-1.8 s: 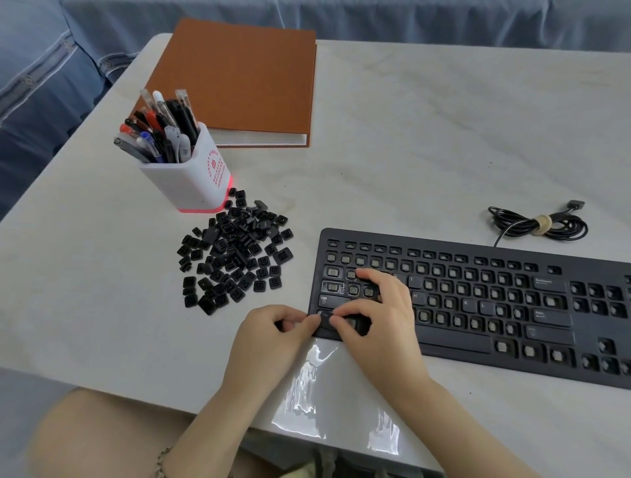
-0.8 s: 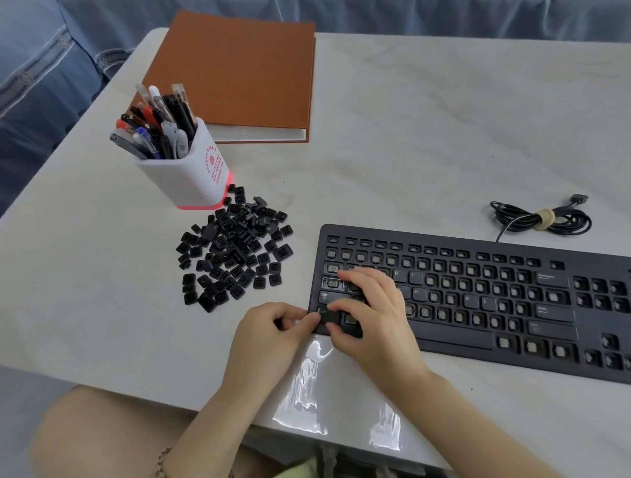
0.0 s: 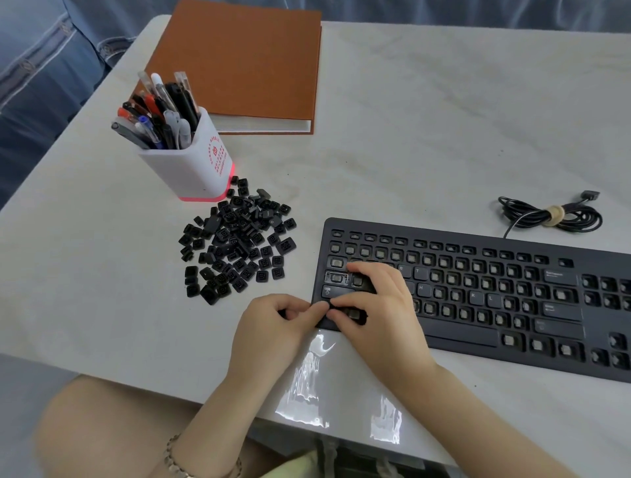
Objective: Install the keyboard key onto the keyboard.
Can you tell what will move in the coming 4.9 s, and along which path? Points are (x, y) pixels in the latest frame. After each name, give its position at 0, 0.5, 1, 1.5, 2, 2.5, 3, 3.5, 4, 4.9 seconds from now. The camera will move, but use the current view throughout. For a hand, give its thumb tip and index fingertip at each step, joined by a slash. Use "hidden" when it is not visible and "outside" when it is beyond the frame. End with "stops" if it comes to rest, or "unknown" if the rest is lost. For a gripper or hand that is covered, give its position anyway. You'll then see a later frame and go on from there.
small black keycap: hidden hidden hidden hidden (311, 294) (387, 297) (501, 284) (484, 303) (542, 323) outside
small black keycap: hidden hidden hidden hidden (297, 295) (360, 299) (374, 305) (387, 309) (445, 306) (544, 300)
left hand: (324, 297)/(321, 313) (321, 300)/(319, 313) (327, 300)/(322, 314) (324, 301)/(317, 313) (293, 262)/(328, 258) (332, 254)/(402, 260) (389, 296)/(396, 255) (411, 319)/(406, 272) (443, 288)/(459, 293) (542, 309)/(578, 290)
right hand: (329, 308)/(330, 303) (332, 301)/(332, 305) (338, 304)/(335, 305) (343, 309)/(337, 314) (396, 293)/(377, 288) (378, 305)/(365, 290) (530, 305)/(493, 265) (477, 311)/(465, 288) (511, 332)/(525, 307) outside

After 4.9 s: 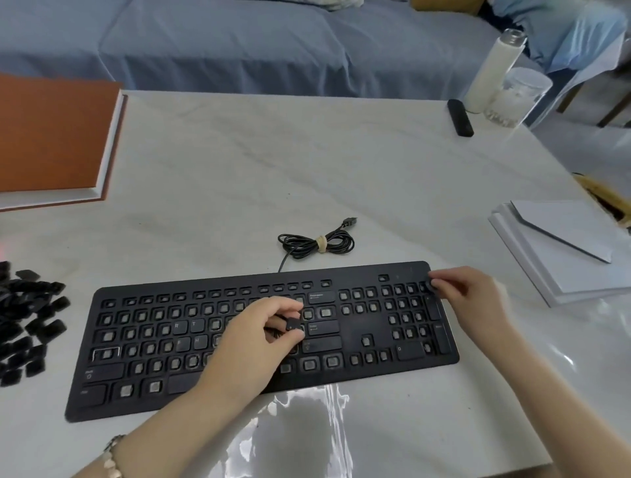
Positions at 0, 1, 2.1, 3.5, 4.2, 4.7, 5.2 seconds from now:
small black keycap: (430, 281) (424, 286) (416, 288) stops
small black keycap: (294, 324) (298, 328) (290, 329) (309, 297) stops
left hand: (302, 331)/(310, 309) (300, 338)/(305, 313) (295, 339)/(304, 319) (232, 340)/(227, 305) stops
right hand: (435, 282)/(425, 276) (427, 292)/(422, 285) (318, 320)/(315, 305) (301, 298)/(294, 287) (300, 302)/(291, 291) stops

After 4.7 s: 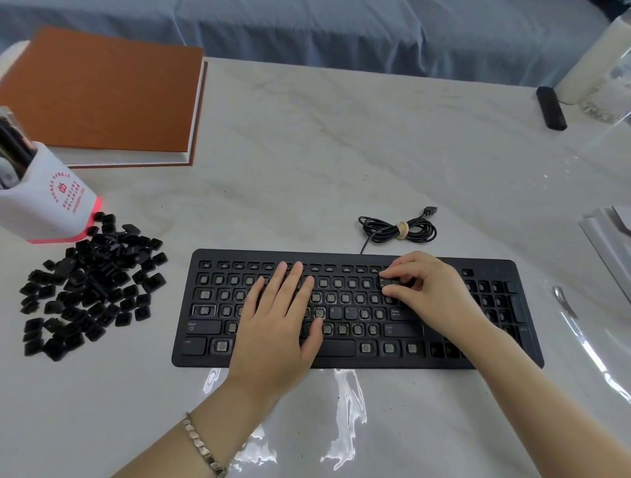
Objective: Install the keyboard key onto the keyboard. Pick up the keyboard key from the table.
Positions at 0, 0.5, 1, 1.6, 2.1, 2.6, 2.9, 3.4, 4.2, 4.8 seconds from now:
small black keycap: hidden hidden hidden hidden hidden hidden hidden (159, 313) (266, 325) (282, 339)
small black keycap: hidden hidden hidden hidden hidden hidden (89, 307) (103, 310) (219, 326) (222, 333)
left hand: (316, 314)/(308, 281) (316, 313)/(308, 281) (317, 314)/(308, 282) (221, 314)/(230, 288) (114, 315)/(109, 291) (134, 325)/(121, 321) (102, 309)/(97, 299) (99, 308)/(115, 297) (225, 335)/(228, 309) (230, 345)/(231, 318)
right hand: (380, 287)/(373, 277) (378, 286)/(371, 275) (381, 293)/(381, 279) (295, 307)/(288, 303) (132, 318)/(133, 293) (167, 302)/(151, 290) (181, 310)/(162, 304) (165, 312)/(141, 306) (269, 328)/(249, 313) (284, 334)/(264, 327)

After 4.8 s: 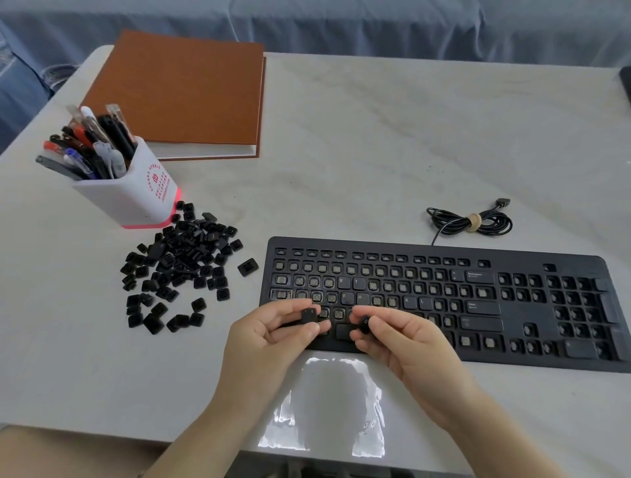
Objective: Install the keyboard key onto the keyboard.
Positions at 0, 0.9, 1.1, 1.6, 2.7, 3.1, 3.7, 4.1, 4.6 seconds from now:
small black keycap: (364, 324) (334, 294) (334, 294) (333, 295) (333, 296) (331, 297) hidden hidden hidden
small black keycap: (309, 315) (274, 320) (271, 319) (271, 317) (282, 311) (288, 308) (395, 310) (466, 305) (442, 304)
left hand: (316, 327)/(317, 302) (287, 328)/(280, 306) (287, 327)/(279, 304) (270, 323)/(275, 307) (287, 320)/(282, 300) (296, 318)/(288, 298) (397, 332)/(402, 300) (383, 328)/(387, 314) (382, 326)/(387, 313)
right hand: (364, 320)/(347, 312) (328, 297)/(327, 282) (329, 296)/(327, 282) (327, 296)/(323, 283) (335, 297)/(330, 286) (336, 305)/(328, 292) (390, 320)/(385, 308) (465, 303)/(462, 295) (444, 300)/(435, 294)

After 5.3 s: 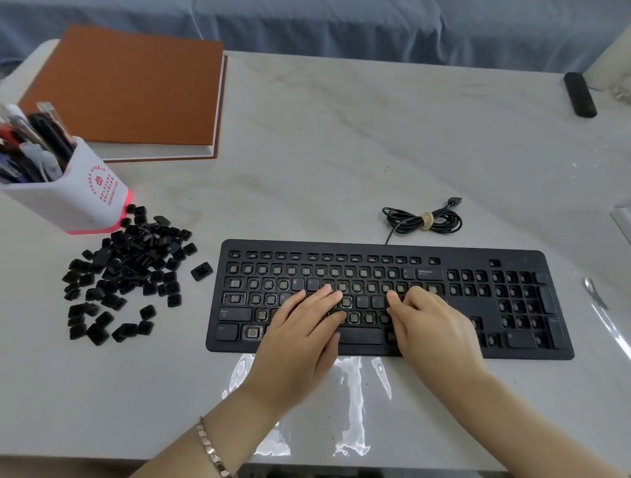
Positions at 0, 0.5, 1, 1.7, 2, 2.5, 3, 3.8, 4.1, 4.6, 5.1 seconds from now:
small black keycap: hidden hidden hidden (392, 305) (405, 318) (342, 301) (275, 296) (273, 296) (261, 298) stops
left hand: (333, 325)/(341, 314) (334, 326)/(342, 313) (332, 326)/(342, 314) (333, 328)/(342, 315) (333, 326)/(341, 314) (261, 314)/(244, 273) (256, 315)/(239, 277) (254, 315)/(239, 279) (249, 316)/(238, 278) stops
right hand: (398, 324)/(398, 304) (394, 308)/(385, 300) (392, 294)/(385, 284) (374, 317)/(377, 286) (393, 329)/(394, 304) (330, 312)/(334, 289) (265, 295)/(260, 279) (259, 297)/(258, 282) (250, 293)/(247, 280) (247, 295)/(245, 281) (260, 301)/(255, 286)

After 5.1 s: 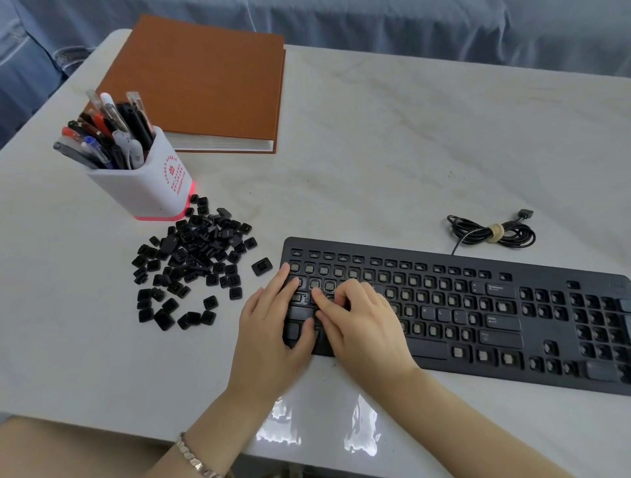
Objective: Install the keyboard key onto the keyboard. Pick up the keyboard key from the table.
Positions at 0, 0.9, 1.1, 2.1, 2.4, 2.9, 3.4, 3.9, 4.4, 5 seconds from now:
small black keycap: hidden hidden hidden hidden hidden (203, 284) (244, 301) (284, 314) (301, 326) (282, 324)
small black keycap: hidden hidden hidden hidden hidden (248, 287) (283, 293) (333, 313) (407, 332) (385, 307)
left hand: (312, 316)/(300, 281) (254, 299)/(259, 280) (223, 309)/(222, 297) (190, 298)/(211, 291) (227, 308)/(230, 292) (209, 292)/(208, 284) (258, 315)/(251, 285) (297, 329)/(294, 298) (306, 338)/(312, 315) (285, 335)/(303, 317)
right hand: (325, 304)/(317, 287) (327, 312)/(315, 298) (312, 307)/(301, 299) (224, 303)/(227, 291) (252, 295)/(249, 287) (254, 288)/(246, 282) (287, 295)/(273, 276) (349, 327)/(322, 301) (390, 342)/(399, 323) (374, 312)/(378, 296)

